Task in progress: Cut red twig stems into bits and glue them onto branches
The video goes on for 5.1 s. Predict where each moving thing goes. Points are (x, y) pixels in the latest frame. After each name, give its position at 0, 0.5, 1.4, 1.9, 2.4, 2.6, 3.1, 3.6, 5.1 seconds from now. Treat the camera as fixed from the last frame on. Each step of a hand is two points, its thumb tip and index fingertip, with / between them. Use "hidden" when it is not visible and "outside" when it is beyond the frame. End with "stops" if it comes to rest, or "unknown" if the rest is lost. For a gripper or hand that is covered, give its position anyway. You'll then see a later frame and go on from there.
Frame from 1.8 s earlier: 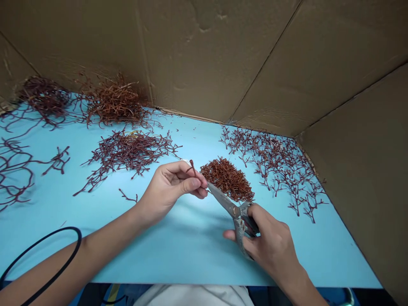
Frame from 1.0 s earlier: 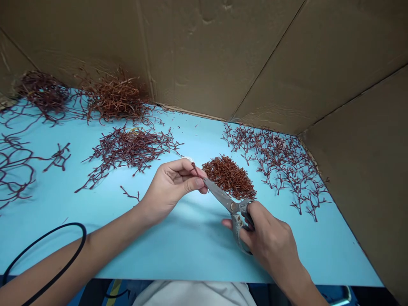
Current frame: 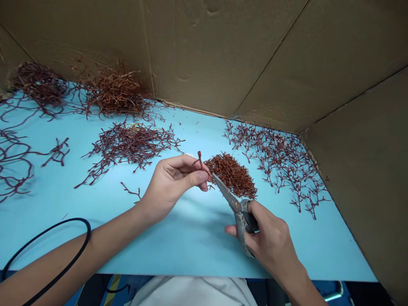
left hand: (214, 174)/(206, 175) (216, 177)/(208, 175) (215, 172)/(208, 173) (217, 177)/(207, 175) (214, 173)/(211, 176) (214, 175)/(211, 176) (211, 176)/(211, 176) (212, 176)/(211, 177) (221, 178)/(212, 179)
right hand: (226, 225)/(247, 226) (227, 221)/(248, 226) (220, 226)/(244, 230) (223, 225)/(244, 229) (228, 225)/(250, 227) (225, 224)/(247, 227) (225, 216)/(245, 219) (227, 214)/(245, 218) (233, 210)/(247, 215)

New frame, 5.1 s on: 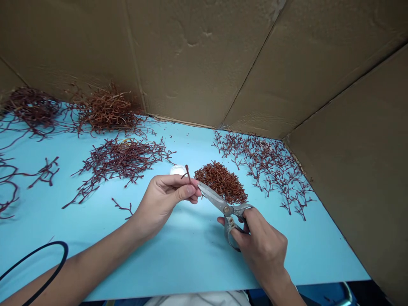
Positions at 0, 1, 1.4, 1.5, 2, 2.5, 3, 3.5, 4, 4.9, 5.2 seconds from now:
large metal scissors: (228, 209) (236, 211) (230, 208) (228, 207) (226, 209) (247, 206) (257, 199) (257, 204) (257, 208) (259, 211) (259, 210)
red branched twig: (190, 181) (189, 179) (192, 180) (192, 178) (191, 174) (198, 183) (205, 191) (204, 197) (204, 201) stops
left hand: (204, 187)/(197, 188) (201, 186)/(199, 186) (203, 187)/(202, 188) (203, 187)/(203, 188) (199, 181)/(200, 181) (199, 183)/(201, 186) (201, 192)/(206, 197) (203, 197)/(208, 202) (204, 202)/(208, 205) stops
right hand: (222, 217)/(237, 221) (225, 220)/(241, 223) (217, 227)/(238, 227) (217, 227)/(237, 228) (214, 227)/(235, 231) (240, 215)/(261, 216) (264, 207)/(287, 202) (265, 212)/(286, 207) (266, 214)/(283, 210) (268, 212)/(288, 216) (271, 210)/(292, 219)

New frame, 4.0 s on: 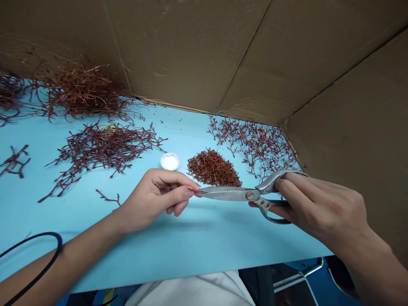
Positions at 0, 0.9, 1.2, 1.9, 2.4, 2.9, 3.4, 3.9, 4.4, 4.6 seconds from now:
large metal scissors: (252, 196) (254, 198) (254, 198) (260, 193) (264, 205) (248, 181) (246, 169) (230, 170) (241, 186) (237, 198)
red branched twig: (196, 190) (196, 192) (196, 191) (199, 185) (204, 191) (208, 194) (207, 216) (214, 236) (196, 181) (193, 180)
left hand: (196, 192)/(201, 195) (196, 192)/(202, 195) (194, 192)/(203, 195) (193, 186)/(201, 189) (192, 191)/(201, 197) (199, 198)/(202, 207) (207, 199)/(211, 195) (219, 223)/(209, 213) (198, 177)/(189, 178) (197, 175)/(185, 178)
right hand: (261, 202)/(279, 197) (264, 200)/(284, 203) (267, 198)/(287, 206) (252, 208)/(278, 209) (265, 220)/(285, 216) (218, 205)/(235, 203) (222, 203)/(235, 190) (213, 208)/(221, 188) (229, 203)/(247, 203) (231, 218)/(253, 218)

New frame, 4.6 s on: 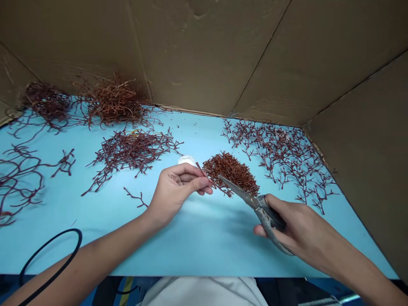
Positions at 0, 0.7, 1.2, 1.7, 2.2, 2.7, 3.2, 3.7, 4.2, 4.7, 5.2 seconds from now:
large metal scissors: (255, 202) (245, 207) (243, 205) (242, 204) (241, 206) (239, 205) (238, 206) (238, 206) (237, 205) (241, 202) (251, 204)
right hand: (249, 222)/(274, 225) (241, 226)/(261, 225) (242, 225)/(260, 222) (240, 226)/(258, 222) (240, 226)/(256, 223) (235, 226)/(251, 224) (234, 228)/(252, 226) (235, 224)/(251, 226) (237, 224)/(251, 225) (237, 221)/(252, 226) (239, 223)/(262, 229)

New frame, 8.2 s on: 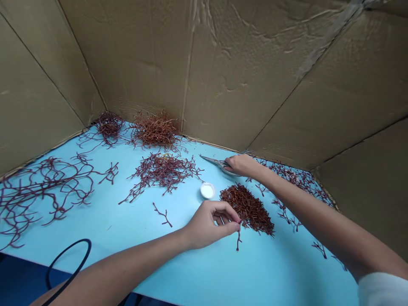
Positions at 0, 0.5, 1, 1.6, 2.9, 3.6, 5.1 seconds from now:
red branched twig: (239, 234) (239, 234) (232, 227) (235, 228) (251, 225) (241, 210) (203, 181)
left hand: (241, 228)/(238, 224) (242, 229)/(237, 224) (238, 222)/(233, 218) (240, 226)/(233, 223) (236, 225)/(221, 241) (227, 203)/(226, 206) (199, 172)/(198, 174)
right hand: (224, 167)/(230, 166) (221, 164)/(226, 164) (216, 170)/(221, 167) (239, 211)/(237, 214) (273, 221)/(263, 224) (256, 213)/(250, 215) (209, 188)/(208, 188)

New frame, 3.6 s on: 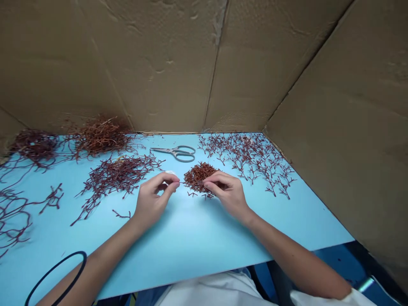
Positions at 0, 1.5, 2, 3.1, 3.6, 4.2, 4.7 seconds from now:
red branched twig: (193, 183) (160, 170) (157, 169) (164, 173) (162, 174) (165, 170) (166, 176)
left hand: (177, 181)/(178, 184) (151, 162)/(153, 165) (149, 161)/(151, 163) (155, 168)/(157, 167) (156, 166)/(155, 166) (156, 166)/(156, 168) (157, 174)/(157, 177)
right hand: (203, 180)/(202, 184) (169, 173)/(170, 174) (165, 174)/(166, 175) (171, 173)/(170, 175) (168, 175)/(167, 176) (172, 168)/(172, 170) (171, 173)/(174, 174)

